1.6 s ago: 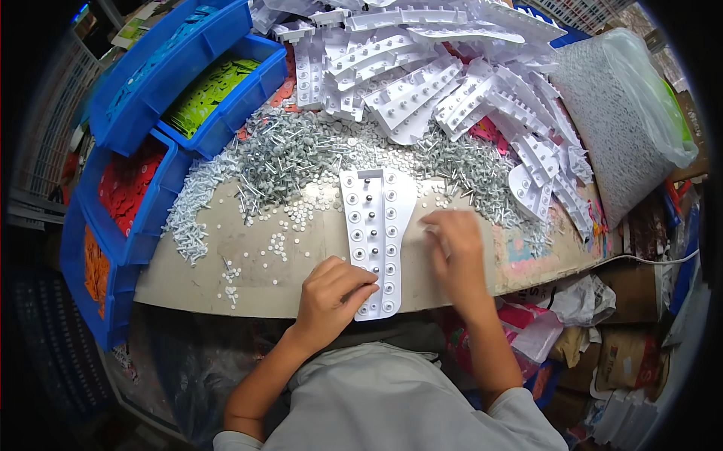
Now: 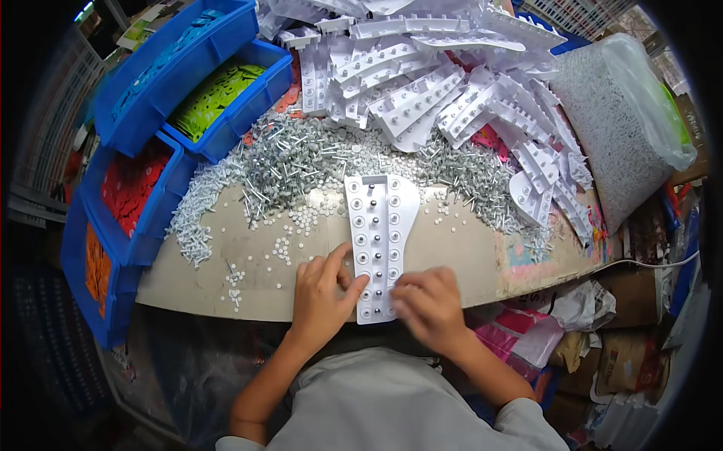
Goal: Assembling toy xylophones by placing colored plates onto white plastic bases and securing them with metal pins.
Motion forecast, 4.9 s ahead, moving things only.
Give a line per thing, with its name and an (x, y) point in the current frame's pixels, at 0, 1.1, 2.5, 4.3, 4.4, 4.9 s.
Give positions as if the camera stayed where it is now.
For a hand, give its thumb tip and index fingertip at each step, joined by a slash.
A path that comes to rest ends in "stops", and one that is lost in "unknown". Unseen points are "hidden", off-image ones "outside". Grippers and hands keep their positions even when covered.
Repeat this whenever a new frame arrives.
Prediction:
white plastic xylophone base: (418, 107) (428, 93) (419, 104) stops
left hand: (360, 277)/(347, 245) (350, 168)/(347, 160) (356, 195)/(353, 191) (383, 147)/(376, 148) (376, 150)/(370, 150) (357, 214)/(359, 207)
right hand: (400, 298)/(397, 291) (391, 143)/(385, 136) (408, 204)/(400, 190) (424, 213)/(426, 206) (420, 215)/(421, 209) (399, 208)/(400, 203)

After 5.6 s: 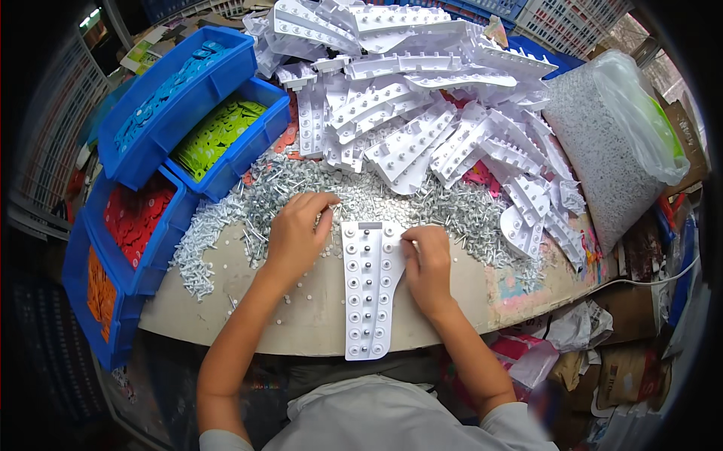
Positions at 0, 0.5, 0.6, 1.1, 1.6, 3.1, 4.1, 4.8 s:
white plastic xylophone base: (411, 145) (418, 135) (416, 134) (416, 134) (412, 145) (422, 129) (536, 155) (534, 155)
left hand: (335, 216)/(334, 209) (336, 210)/(337, 203) (334, 197)/(336, 190) (330, 180)/(333, 181) (344, 251)/(336, 253) (340, 262)/(338, 260) (344, 195)/(344, 190) (347, 193)/(355, 186)
right hand: (405, 245)/(406, 240) (403, 201)/(394, 196) (397, 197)/(392, 195) (393, 194)/(392, 189) (404, 260)/(404, 251) (395, 178)/(391, 154) (568, 187)/(583, 185) (398, 196)/(395, 190)

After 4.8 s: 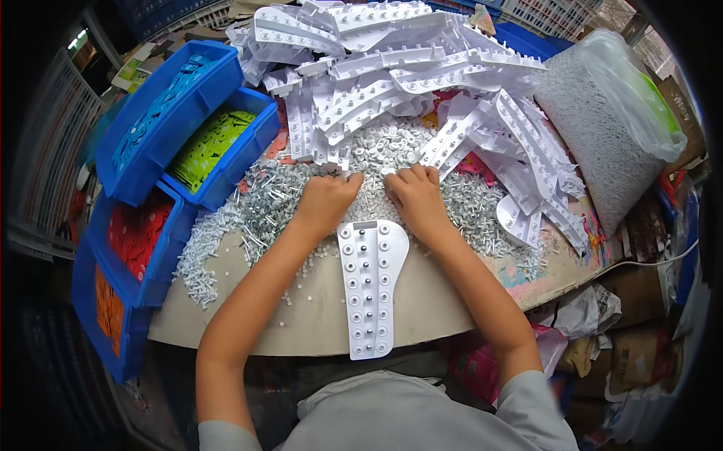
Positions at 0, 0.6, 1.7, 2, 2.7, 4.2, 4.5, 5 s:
left hand: (343, 193)/(350, 186) (351, 289)/(353, 283) (330, 208)/(328, 206) (331, 181)/(330, 181) (355, 300)/(357, 292) (347, 191)/(346, 188) (333, 260)/(333, 255) (354, 319)/(354, 314)
right hand: (394, 193)/(390, 187) (397, 268)/(394, 261) (410, 243)/(409, 238) (391, 191)/(392, 187) (395, 197)/(396, 191) (398, 261)/(399, 256) (388, 184)/(390, 181) (399, 259)/(395, 247)

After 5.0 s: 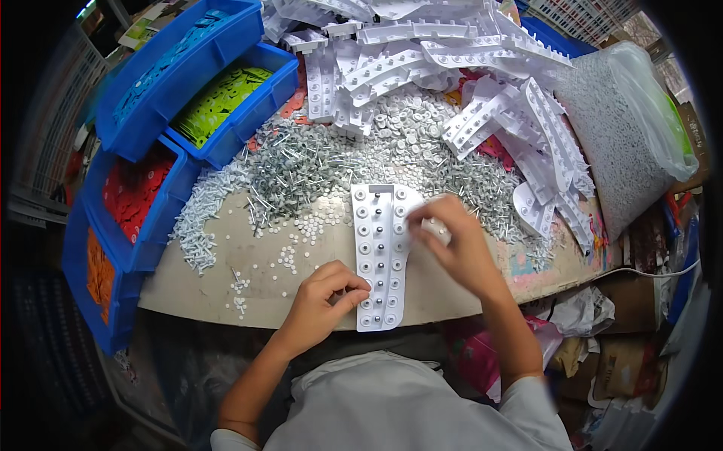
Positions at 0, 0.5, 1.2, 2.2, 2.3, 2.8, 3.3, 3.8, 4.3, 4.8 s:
left hand: (363, 295)/(363, 289) (365, 288)/(363, 284) (375, 157)/(378, 148) (364, 303)/(366, 296) (366, 309)/(367, 304) (367, 306)/(365, 300) (368, 293)/(367, 288) (378, 155)/(377, 149) (373, 153)/(377, 146) (361, 320)/(362, 314)
right hand: (415, 233)/(413, 220) (398, 288)/(400, 280) (425, 250)/(427, 243) (418, 242)/(418, 233) (411, 288)/(408, 278) (397, 303)/(397, 296) (400, 313)/(390, 299) (429, 260)/(430, 253) (402, 154)/(402, 147) (417, 275)/(415, 268)

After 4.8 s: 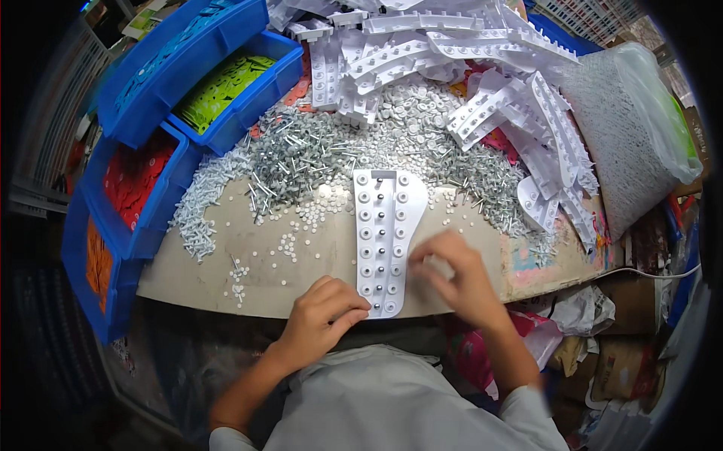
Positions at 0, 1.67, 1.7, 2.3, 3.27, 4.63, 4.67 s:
white plastic xylophone base: (383, 241) (391, 262) (391, 262) (391, 262) (391, 262) (383, 243) (382, 242)
orange xylophone plate: hidden hidden hidden hidden (312, 208) (390, 175) (390, 174)
red xylophone plate: hidden hidden hidden hidden (426, 241) (387, 194) (387, 194)
left hand: (363, 311)/(364, 305) (175, 302)/(169, 297) (158, 307)/(154, 302) (124, 238)/(119, 240) (303, 205)/(309, 205) (378, 175)/(375, 153) (377, 173)/(375, 147)
right hand: (421, 266)/(420, 258) (169, 162)/(173, 155) (172, 160)/(176, 155) (151, 161)/(153, 157) (420, 241)/(414, 223) (378, 193)/(414, 146) (378, 193)/(414, 146)

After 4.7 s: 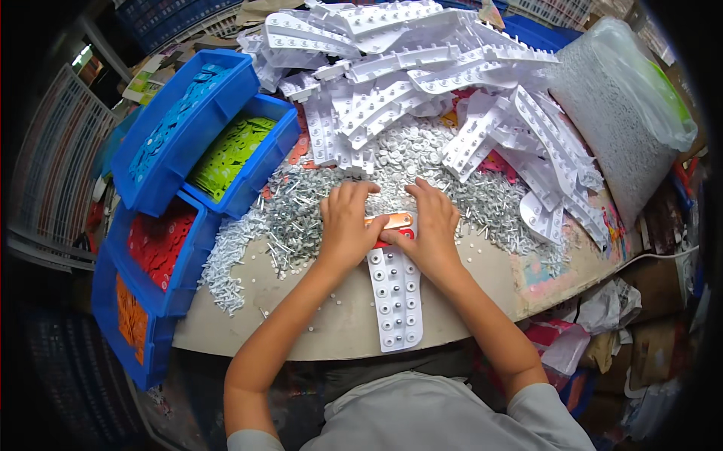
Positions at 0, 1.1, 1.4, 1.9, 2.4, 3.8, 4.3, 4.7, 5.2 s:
white plastic xylophone base: (470, 148) (470, 148) (470, 148) (470, 148) (470, 148) (470, 148) (466, 145) (464, 161) (464, 161)
blue xylophone plate: hidden hidden (146, 128) (317, 216) (398, 254) stops
green xylophone plate: hidden hidden (244, 134) (390, 277) (398, 272) stops
salmon pink xylophone plate: hidden hidden hidden hidden hidden hidden (334, 244) (357, 282) (399, 290)
left hand: (383, 219)/(377, 196) (157, 134)/(158, 137) (139, 134)/(142, 130) (300, 218)/(297, 218) (387, 256)/(379, 251) (298, 155)/(297, 157) (314, 242)/(317, 244) (347, 287)/(346, 277) (385, 293)/(380, 291)
right hand: (386, 237)/(412, 188) (263, 151)/(270, 137) (255, 137)/(258, 130) (402, 269)/(405, 261) (399, 269)/(415, 228) (504, 173)/(503, 170) (457, 139)/(460, 138) (450, 124)/(449, 120) (454, 126)/(454, 123)

